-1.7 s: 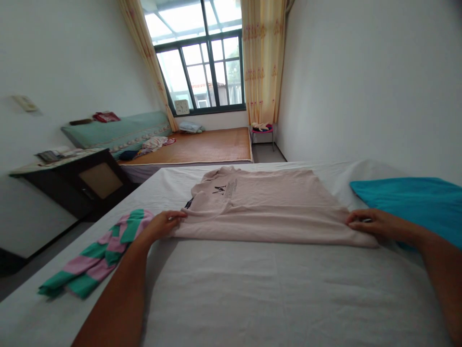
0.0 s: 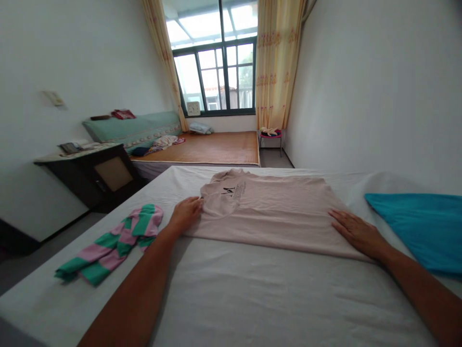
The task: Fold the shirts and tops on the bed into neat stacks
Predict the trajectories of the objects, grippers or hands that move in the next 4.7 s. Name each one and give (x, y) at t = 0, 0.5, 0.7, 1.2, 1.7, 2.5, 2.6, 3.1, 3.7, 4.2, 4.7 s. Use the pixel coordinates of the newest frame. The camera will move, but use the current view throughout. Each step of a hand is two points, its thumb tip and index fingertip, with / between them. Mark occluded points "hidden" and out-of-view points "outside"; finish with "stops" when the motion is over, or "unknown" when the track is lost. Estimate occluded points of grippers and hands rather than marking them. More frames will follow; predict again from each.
left hand: (201, 207)/(204, 202) (181, 219)/(180, 222) (178, 219)/(180, 216) (177, 231)/(176, 229) (168, 228)/(170, 227) (225, 220)/(228, 208) (225, 219)/(226, 207) (221, 214)/(224, 206) (255, 260)/(266, 245) (254, 260)/(265, 244) unknown
right hand: (335, 226)/(329, 213) (336, 225)/(331, 213) (337, 226)/(331, 213) (337, 227)/(331, 214) (338, 226)/(331, 214) (307, 237)/(297, 220) (308, 238)/(296, 222) (328, 224)/(323, 211) (264, 224)/(256, 213) (275, 207)/(270, 199) (281, 208)/(276, 199)

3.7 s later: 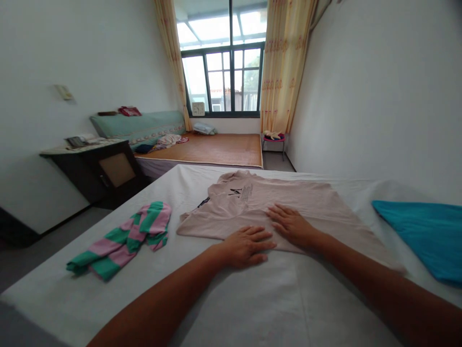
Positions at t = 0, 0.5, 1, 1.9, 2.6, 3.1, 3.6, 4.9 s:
pale pink T-shirt: (282, 210) (282, 210) (282, 210) (272, 215) (267, 218) (261, 221) (270, 226) (263, 224)
right hand: (274, 226)/(265, 215) (283, 210)/(278, 202) (288, 211)/(283, 202) (292, 185)/(291, 182) (275, 209)/(272, 210) (250, 188)/(253, 183) (251, 214)/(243, 212) (251, 193)/(246, 192)

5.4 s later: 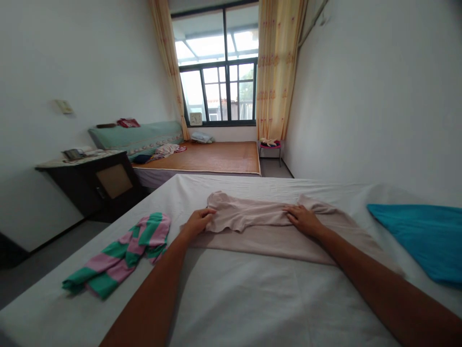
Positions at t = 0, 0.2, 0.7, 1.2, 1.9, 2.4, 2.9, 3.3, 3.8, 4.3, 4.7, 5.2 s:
left hand: (212, 217)/(216, 213) (212, 208)/(213, 204) (218, 190)/(214, 195) (212, 190)/(216, 185) (209, 191)/(209, 191) (247, 227)/(251, 218) (236, 221)/(245, 216) (227, 215)/(236, 211) (232, 220)/(238, 220) (248, 227)/(247, 215) (224, 216)/(224, 211) (210, 210)/(211, 203)
right hand: (288, 215)/(283, 211) (289, 215)/(283, 211) (290, 216)/(284, 210) (290, 216)/(283, 211) (290, 215)/(283, 210) (301, 203)/(295, 198) (309, 201)/(300, 191) (344, 190)/(336, 185) (371, 219)/(355, 215) (293, 225)/(288, 215) (328, 220)/(326, 212) (329, 221)/(325, 213)

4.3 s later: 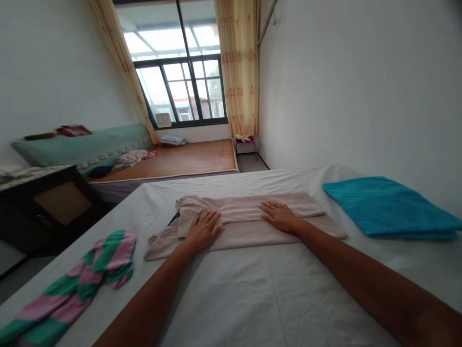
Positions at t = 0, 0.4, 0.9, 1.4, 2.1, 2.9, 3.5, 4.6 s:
left hand: (221, 227)/(221, 215) (197, 221)/(198, 215) (181, 218)/(182, 210) (178, 224)/(188, 220) (179, 222)/(184, 221) (192, 218)/(197, 210) (186, 219)/(186, 217) (188, 209)/(193, 205)
right hand: (263, 216)/(259, 207) (293, 205)/(292, 198) (294, 206)/(292, 199) (249, 229)/(237, 219) (216, 229)/(215, 232) (219, 229)/(213, 224) (224, 226)/(214, 221) (229, 217)/(226, 213)

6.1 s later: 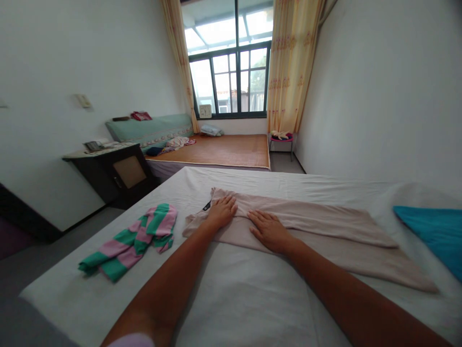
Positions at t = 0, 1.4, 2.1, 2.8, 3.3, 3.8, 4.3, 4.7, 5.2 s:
pale pink T-shirt: (285, 225) (279, 225) (278, 225) (278, 225) (278, 225) (277, 226) (255, 223) (254, 224) (257, 221)
left hand: (236, 207)/(236, 200) (231, 206)/(232, 199) (257, 228)/(261, 222) (253, 219)/(257, 218) (257, 225)/(257, 224) (256, 224)/(255, 225) (255, 225)/(255, 224) (261, 228)/(262, 226) (282, 260)/(290, 249)
right hand: (251, 229)/(247, 215) (337, 228)/(332, 218) (362, 231)/(359, 222) (363, 230)/(359, 222) (372, 230)/(383, 225) (374, 232)/(380, 235) (284, 220)/(280, 210) (298, 198)/(294, 195) (298, 212)/(295, 204)

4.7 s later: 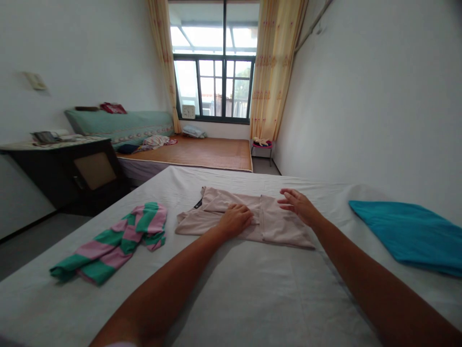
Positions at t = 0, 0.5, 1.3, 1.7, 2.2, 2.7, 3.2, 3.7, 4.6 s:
pale pink T-shirt: (245, 218) (249, 215) (249, 215) (248, 217) (249, 215) (296, 222) (263, 221) (263, 221) (269, 219)
left hand: (253, 220)/(253, 219) (272, 245)/(278, 236) (273, 245)/(279, 235) (272, 245)/(278, 236) (271, 243)/(276, 238) (238, 200)/(242, 203) (236, 202)/(239, 206) (238, 208)/(239, 201) (258, 225)/(263, 214)
right hand: (283, 193)/(280, 191) (281, 207)/(278, 201) (280, 207)/(276, 201) (288, 210)/(285, 201) (290, 213)/(285, 213) (346, 211)/(343, 209) (253, 210)/(247, 201) (270, 191)/(263, 195) (279, 208)/(274, 201)

